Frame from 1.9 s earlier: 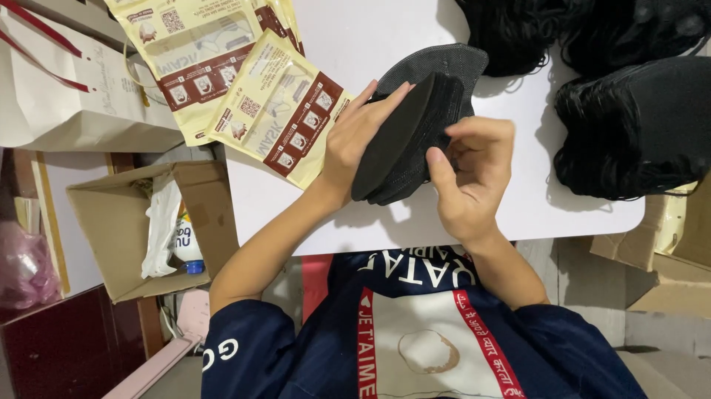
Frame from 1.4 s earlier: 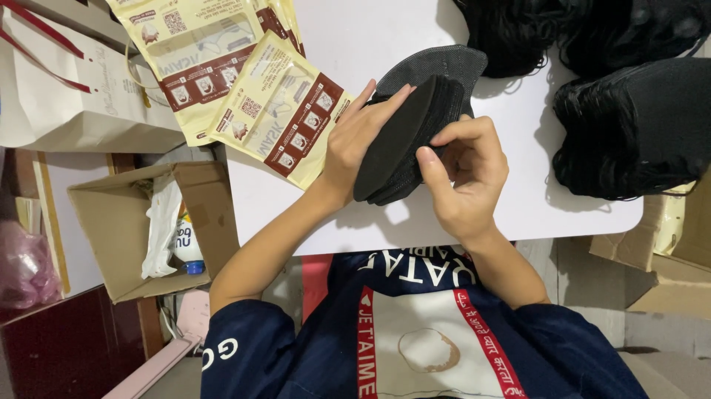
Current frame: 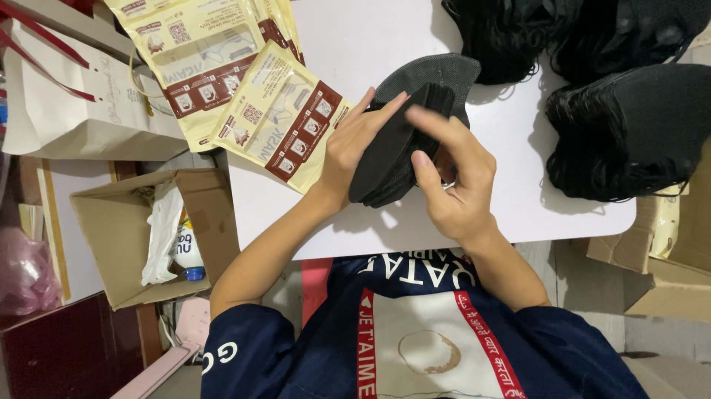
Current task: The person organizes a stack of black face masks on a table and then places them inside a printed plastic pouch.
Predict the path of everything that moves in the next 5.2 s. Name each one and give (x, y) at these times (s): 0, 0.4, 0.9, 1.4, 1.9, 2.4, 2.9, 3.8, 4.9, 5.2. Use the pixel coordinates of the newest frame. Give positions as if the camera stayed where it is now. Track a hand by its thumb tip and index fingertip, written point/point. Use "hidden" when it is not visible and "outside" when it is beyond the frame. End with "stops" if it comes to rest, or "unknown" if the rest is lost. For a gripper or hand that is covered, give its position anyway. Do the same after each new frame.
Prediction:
stack of black face masks: (398, 146) (384, 130) (393, 135) (392, 129) (393, 134) (394, 133) (396, 134) (397, 136) (396, 137) (384, 130)
left hand: (393, 127)/(408, 91) (386, 126)/(390, 88) (402, 129)/(403, 89) (388, 118)/(397, 80) (393, 122)/(398, 87) stops
right hand: (414, 146)/(411, 108) (427, 146)/(434, 124) (408, 149)/(404, 143) (418, 147)/(424, 142) (407, 147)/(416, 152) (416, 151)/(440, 137) (403, 148)/(418, 152) (405, 145)/(414, 147) (406, 141)/(414, 143) (417, 151)/(450, 109)

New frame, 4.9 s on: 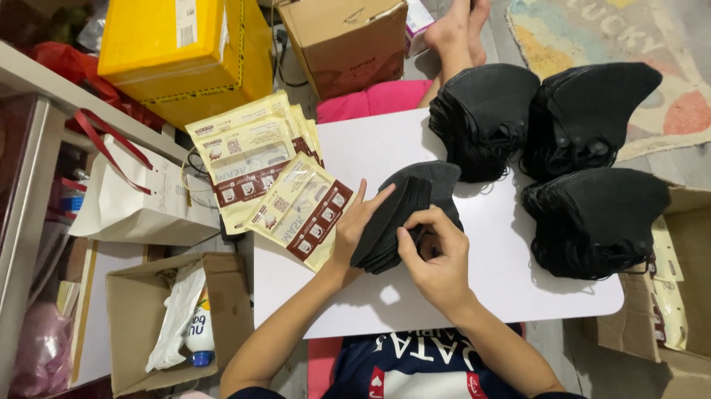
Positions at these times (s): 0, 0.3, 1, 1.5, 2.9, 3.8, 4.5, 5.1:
stack of black face masks: (391, 224) (382, 218) (397, 224) (369, 198) (360, 180) (358, 183) (355, 180) (356, 191)
black face mask: hidden hidden hidden hidden (424, 196) (419, 200) (413, 207) (361, 199)
left hand: (387, 208)/(394, 185) (397, 222)/(393, 185) (391, 248)/(402, 185) (358, 179)/(354, 145) (341, 166)/(339, 137) (341, 168)/(339, 136) (345, 171)/(341, 137) (314, 174)/(350, 150)
right hand: (398, 227)/(405, 228) (408, 234)/(431, 203) (413, 235)/(428, 222) (431, 200)/(435, 176) (445, 168)/(447, 175) (428, 184)/(424, 158) (429, 178)/(429, 168) (370, 168)/(376, 159)

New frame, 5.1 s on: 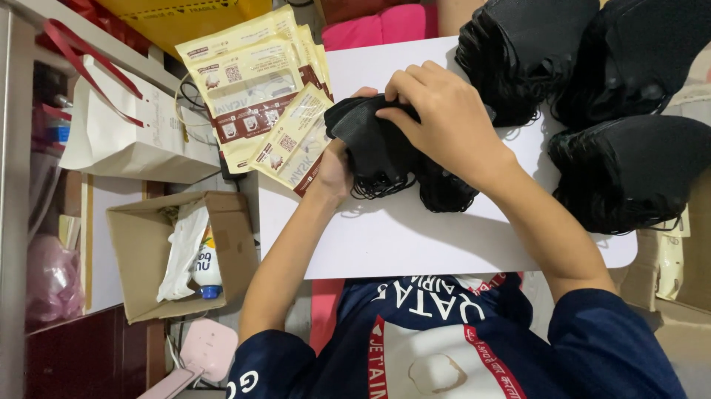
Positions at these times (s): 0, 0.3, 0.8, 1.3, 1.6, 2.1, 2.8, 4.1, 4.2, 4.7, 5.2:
stack of black face masks: (369, 135) (370, 140) (377, 142) (381, 143) (381, 144) (382, 143) (374, 139) (367, 146) (370, 147) (374, 150) (374, 143)
black face mask: hidden hidden hidden (448, 156) (447, 157) (446, 156) (449, 147) (371, 151) (373, 151) (375, 155) hidden
left hand: (323, 114)/(363, 87) (309, 125)/(373, 95) (361, 123)/(364, 85) (363, 122)/(367, 96) (366, 124)/(368, 97) (364, 124)/(368, 96) (357, 121)/(357, 97) (302, 116)/(370, 106) (311, 121)/(373, 105) (359, 134)/(370, 113) (354, 120)/(362, 101)
right hand: (388, 108)/(395, 98) (382, 110)/(401, 96) (425, 105)/(435, 89) (466, 140)/(455, 105) (467, 136)/(456, 101) (471, 115)/(459, 102) (468, 105)/(467, 99) (389, 113)/(405, 111) (391, 111)/(407, 108) (393, 116)/(413, 110) (396, 117)/(427, 77)

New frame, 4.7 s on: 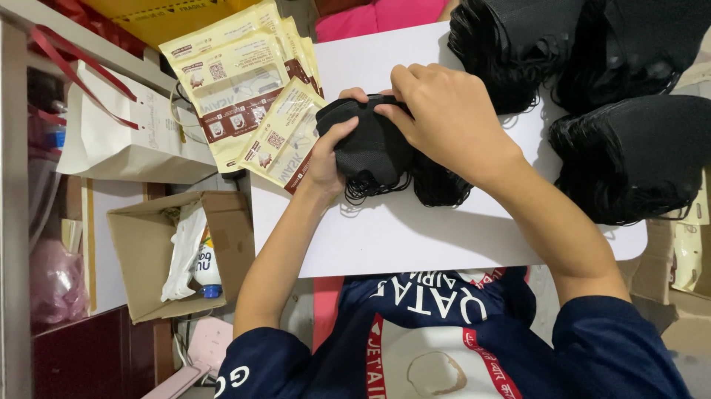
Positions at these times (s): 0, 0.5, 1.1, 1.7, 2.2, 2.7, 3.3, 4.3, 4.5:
stack of black face masks: (369, 140) (369, 132) (369, 129) (363, 122) (370, 126) (368, 128) (368, 128) (358, 112) (349, 105)
black face mask: hidden hidden hidden hidden (431, 150) (432, 146) (443, 138) (369, 162) (366, 153)
left hand: (354, 123)/(364, 102) (348, 109)/(355, 89) (358, 115)/(359, 70) (349, 110)/(349, 66) (356, 114)/(357, 72) (357, 118)/(360, 68) (357, 118)/(361, 67) (356, 101)/(377, 80) (355, 106)/(375, 80)
right hand: (388, 104)/(408, 97) (391, 105)/(422, 63) (393, 104)/(426, 94) (412, 110)/(448, 100) (459, 118)/(447, 101) (469, 100)/(453, 82) (461, 94)/(464, 95) (404, 146)/(387, 134) (393, 119)/(384, 105)

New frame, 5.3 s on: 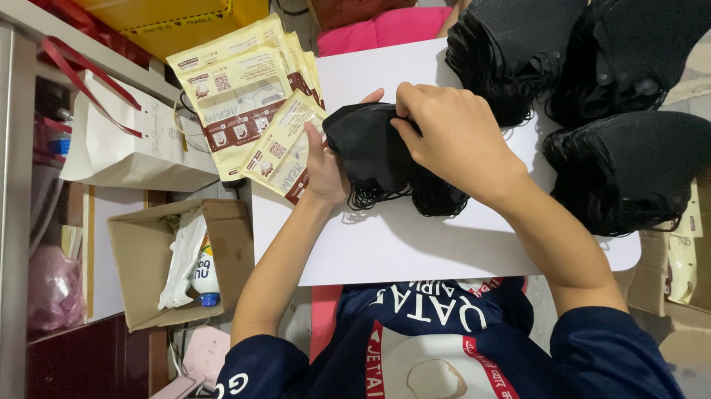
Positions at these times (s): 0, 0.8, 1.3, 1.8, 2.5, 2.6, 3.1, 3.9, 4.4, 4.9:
stack of black face masks: (364, 144) (367, 139) (368, 140) (372, 140) (371, 133) (371, 132) (369, 131) (370, 131) (368, 131) (363, 128)
black face mask: hidden hidden hidden hidden (440, 152) (441, 151) (438, 152) (438, 152) (436, 149) (442, 138)
left hand: (300, 116)/(375, 89) (344, 110)/(360, 88) (346, 111)/(362, 81) (355, 125)/(364, 104) (360, 125)/(366, 87) (359, 123)/(366, 87) (358, 122)/(365, 87) stops
right hand: (405, 119)/(407, 118) (417, 112)/(432, 121) (414, 115)/(429, 111) (424, 113)/(427, 101) (458, 128)/(455, 97) (458, 129)/(456, 97) (464, 127)/(451, 105) (460, 114)/(449, 93) (459, 114)/(460, 108) (448, 99)/(445, 89)

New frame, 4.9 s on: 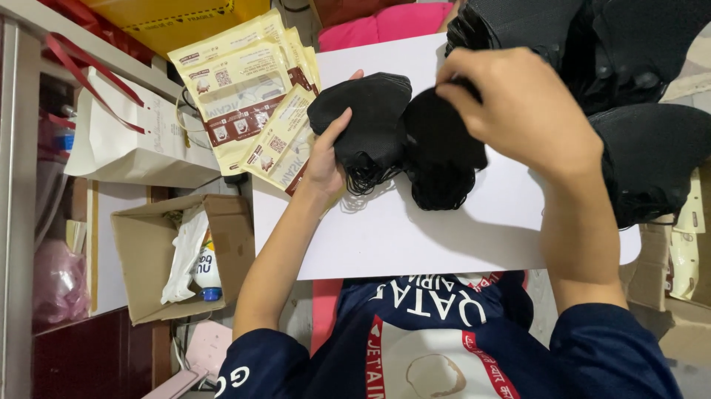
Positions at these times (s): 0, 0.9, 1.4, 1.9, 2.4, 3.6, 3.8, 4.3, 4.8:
black face mask: (441, 131) (367, 136) (368, 138) hidden hidden hidden hidden hidden hidden
left hand: (353, 114)/(359, 78) (359, 127)/(369, 80) (346, 135)/(366, 98) (353, 115)/(369, 84) (344, 112)/(362, 81) (351, 126)/(364, 97) (350, 123)/(364, 103) (349, 123)/(366, 110) (345, 121)/(363, 111)
right hand: (446, 91)/(443, 82) (391, 107)/(405, 95) (393, 109)/(407, 98) (392, 106)/(420, 98) (391, 100)/(415, 69) (396, 104)/(427, 97) (399, 103)/(428, 95) (399, 105)/(428, 96) (418, 75)/(438, 90)

